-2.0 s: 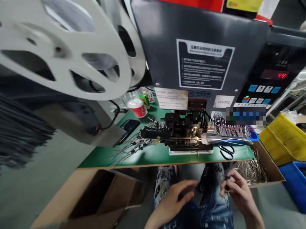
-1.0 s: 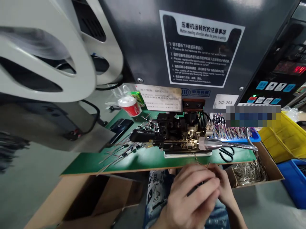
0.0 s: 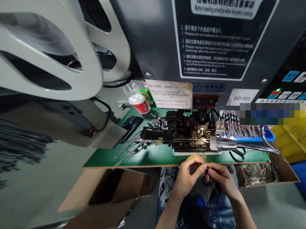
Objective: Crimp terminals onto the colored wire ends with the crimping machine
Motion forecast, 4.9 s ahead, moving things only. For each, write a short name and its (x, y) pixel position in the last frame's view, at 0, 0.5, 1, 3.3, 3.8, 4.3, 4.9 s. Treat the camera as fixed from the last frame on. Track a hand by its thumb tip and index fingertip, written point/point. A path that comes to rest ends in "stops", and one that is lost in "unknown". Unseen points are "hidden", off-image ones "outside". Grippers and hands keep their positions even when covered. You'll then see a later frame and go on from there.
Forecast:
black scissors: (237, 154) (237, 154) (237, 154) (237, 154) (236, 153) (242, 163) (234, 162)
short cable with black connector: (207, 172) (205, 173) (203, 177) hidden hidden hidden hidden
left hand: (207, 163)/(205, 168) (204, 163)/(203, 168) (201, 172)/(200, 178) unknown
right hand: (208, 169)/(201, 175) (203, 174)/(200, 166) (202, 179)/(199, 180) (252, 162)/(251, 162) (242, 155)/(238, 153) (241, 169)/(237, 159) (234, 157)/(224, 154)

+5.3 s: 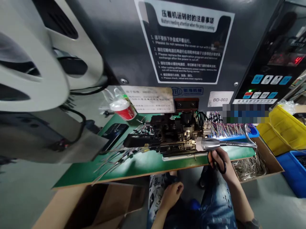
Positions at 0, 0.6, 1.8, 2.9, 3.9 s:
black scissors: (217, 160) (226, 161) (230, 153) stops
short cable with black connector: hidden hidden (107, 185) (199, 173) (191, 173)
left hand: (181, 188)/(184, 189) (181, 184)/(185, 187) (99, 190)/(107, 188) (195, 177)/(198, 183) (188, 169)/(188, 177)
right hand: (213, 151)/(211, 160) (219, 164)/(220, 161) (196, 196)/(191, 197) (196, 174)/(195, 173) (191, 175)/(186, 175)

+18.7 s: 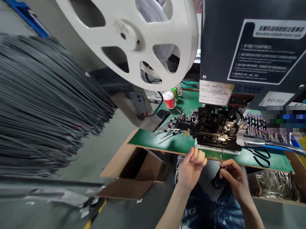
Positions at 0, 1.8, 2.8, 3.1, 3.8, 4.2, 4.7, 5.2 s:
short cable with black connector: (222, 167) hidden (235, 175) (230, 168) (227, 173) (225, 171) (219, 163) (217, 162)
left hand: (195, 144)/(190, 161) (217, 165)/(224, 172) (217, 169)/(215, 172) (215, 164)/(216, 170) (226, 165)/(227, 170) (223, 161)/(221, 165) (218, 157)/(217, 160) (215, 158)/(213, 159)

